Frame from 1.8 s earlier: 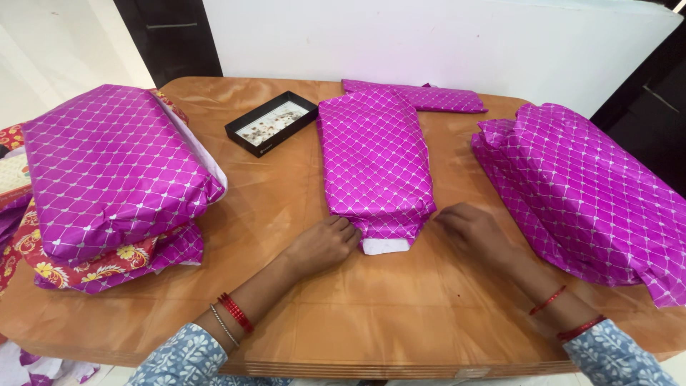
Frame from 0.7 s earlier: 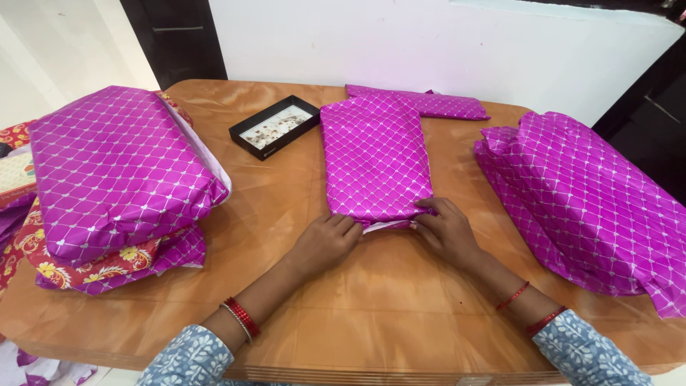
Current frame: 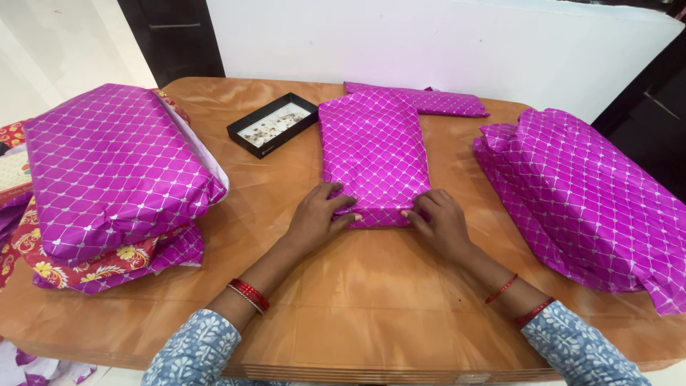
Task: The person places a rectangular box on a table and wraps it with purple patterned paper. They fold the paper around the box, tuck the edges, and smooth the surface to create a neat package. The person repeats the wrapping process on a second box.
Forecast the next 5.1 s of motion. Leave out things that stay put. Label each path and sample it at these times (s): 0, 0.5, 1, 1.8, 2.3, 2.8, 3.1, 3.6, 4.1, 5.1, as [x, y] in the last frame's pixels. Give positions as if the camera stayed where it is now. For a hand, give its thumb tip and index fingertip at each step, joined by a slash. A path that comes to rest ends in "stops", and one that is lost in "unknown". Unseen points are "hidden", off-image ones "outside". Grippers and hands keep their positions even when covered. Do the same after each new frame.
box wrapped in purple patterned paper: [374, 160] [374, 160] [372, 159] [377, 128] [407, 101] [397, 136] [379, 217] [369, 205] [371, 198] [360, 190]
left hand: [356, 217]/[352, 200] [357, 214]/[352, 200] [359, 211]/[323, 167] [364, 216]/[320, 150] [341, 191]/[340, 146] [300, 161]/[300, 153] [315, 174]/[304, 158] [315, 167]/[302, 145] [321, 159]/[310, 140] [433, 252]/[425, 237]
right hand: [404, 215]/[418, 212] [402, 206]/[415, 200] [402, 205]/[415, 194] [411, 204]/[432, 173] [390, 193]/[414, 162] [386, 181]/[393, 166] [391, 198]/[391, 179] [417, 177]/[408, 188] [428, 189]/[415, 205] [429, 208]/[422, 225]

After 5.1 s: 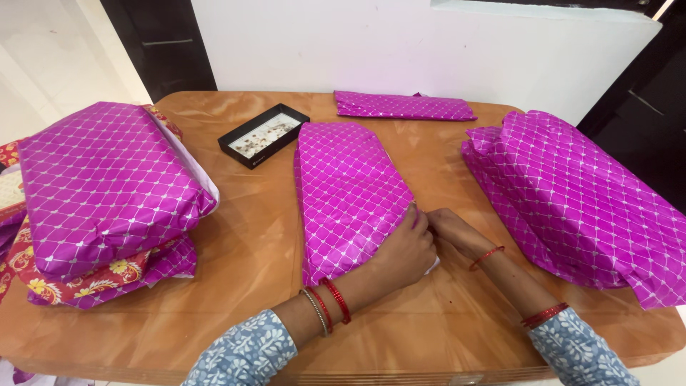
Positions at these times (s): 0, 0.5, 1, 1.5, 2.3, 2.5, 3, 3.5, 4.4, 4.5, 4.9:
left hand: [424, 258]/[417, 244] [436, 242]/[423, 234] [338, 185]/[323, 176] [309, 180]/[302, 180] [302, 186]/[305, 187] [311, 190]/[306, 183] [418, 267]/[428, 235] [399, 291]/[420, 268] [365, 221]/[356, 201] [367, 220]/[357, 200] [372, 225]/[356, 201]
right hand: [421, 215]/[415, 231] [416, 220]/[411, 232] [417, 206]/[411, 233] [400, 202]/[403, 227] [408, 200]/[407, 230] [415, 204]/[410, 231] [420, 218]/[404, 217] [420, 202]/[417, 196] [417, 199]/[406, 222] [418, 201]/[407, 224] [416, 219]/[417, 211]

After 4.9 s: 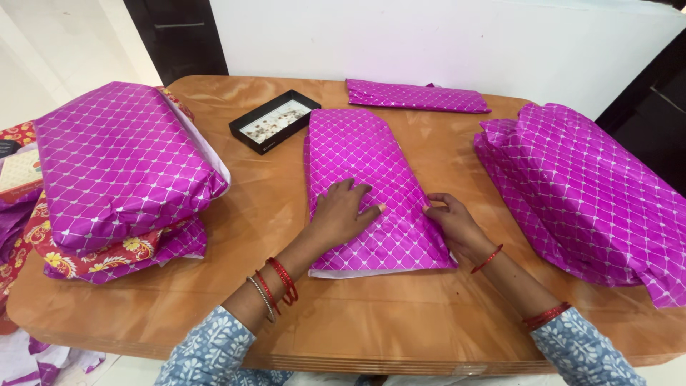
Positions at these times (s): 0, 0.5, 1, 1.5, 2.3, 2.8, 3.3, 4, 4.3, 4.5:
box wrapped in purple patterned paper: [368, 190] [368, 188] [362, 187] [363, 185] [364, 186] [361, 181] stops
left hand: [381, 211]/[366, 187] [382, 222]/[370, 190] [413, 263]/[423, 222] [412, 264]/[420, 229] [418, 280]/[423, 225] [417, 277]/[409, 226] [404, 283]/[402, 248] [339, 248]/[356, 231] [302, 250]/[327, 233] [308, 254]/[331, 238]
right hand: [425, 207]/[426, 199] [424, 214]/[435, 200] [427, 240]/[439, 225] [430, 244]/[439, 250] [440, 236]/[442, 210] [421, 236]/[412, 225] [409, 236]/[401, 219] [402, 247]/[393, 239] [396, 257]/[373, 235] [390, 252]/[361, 226]

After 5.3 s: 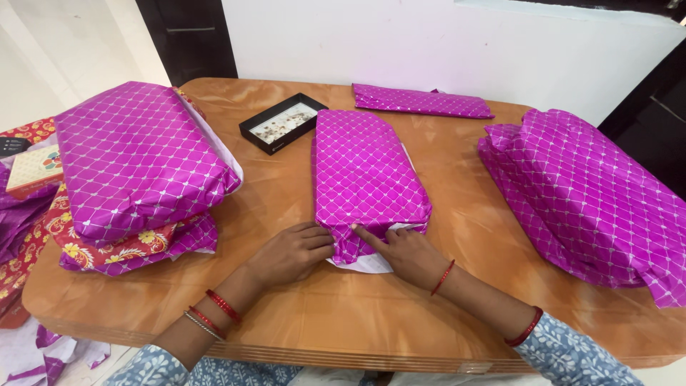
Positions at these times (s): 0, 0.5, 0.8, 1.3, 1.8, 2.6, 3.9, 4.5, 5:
box wrapped in purple patterned paper: [367, 178] [368, 177] [370, 178] [371, 176] [371, 174] [368, 173] [377, 175] [400, 195] [422, 215]
left hand: [322, 259]/[333, 249] [338, 243]/[345, 231] [342, 249]/[345, 239] [353, 261]/[347, 247] [350, 243]/[353, 237] [356, 232]/[343, 193] [374, 230]/[333, 182] [350, 192]/[323, 157] [354, 175]/[343, 163]
right hand: [389, 252]/[357, 225] [383, 252]/[360, 236] [391, 264]/[368, 245] [418, 269]/[400, 238] [410, 249]/[405, 228] [412, 224]/[418, 222] [427, 208]/[433, 193] [468, 214]/[479, 193] [486, 225]/[505, 187]

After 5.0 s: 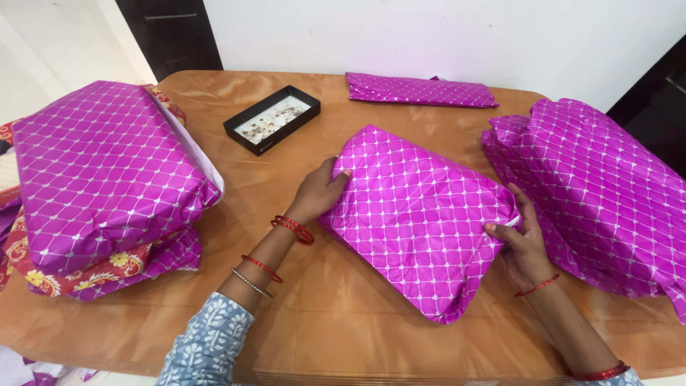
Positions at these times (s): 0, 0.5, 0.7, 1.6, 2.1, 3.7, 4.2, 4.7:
box wrapped in purple patterned paper: [420, 217] [403, 234] [397, 236] [548, 211] outside [259, 239] stops
left hand: [347, 175]/[336, 162] [336, 183]/[333, 182] [329, 185]/[327, 184] [390, 166]/[379, 138] [515, 134]/[493, 104] [392, 209]/[385, 170] [138, 308]/[129, 266] outside
right hand: [488, 227]/[508, 185] [495, 213]/[498, 188] [494, 207]/[492, 191] [607, 170]/[598, 174] outside [598, 148]/[614, 140] [156, 337]/[143, 290] outside/[26, 366]

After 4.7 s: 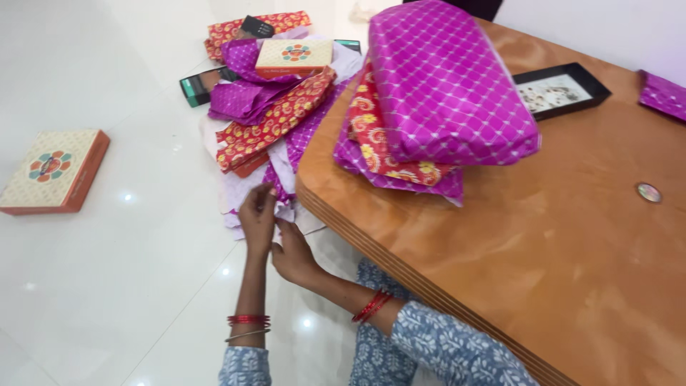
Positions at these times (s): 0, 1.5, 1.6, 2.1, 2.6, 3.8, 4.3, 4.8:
cream and orange sweets box: [251, 165] [246, 171] [246, 172] [235, 175] [249, 237] [502, 211] outside outside
left hand: [272, 191]/[270, 184] [226, 165]/[235, 176] [224, 165]/[236, 171] [242, 185]/[249, 184] [278, 278]/[286, 275] [480, 329]/[477, 291] [601, 234]/[596, 220] [645, 163]/[663, 143]
right hand: [274, 246]/[277, 219] [300, 284]/[294, 248] [302, 286]/[296, 248] [299, 277]/[294, 245] [279, 266]/[285, 259] [623, 337]/[590, 284] outside outside

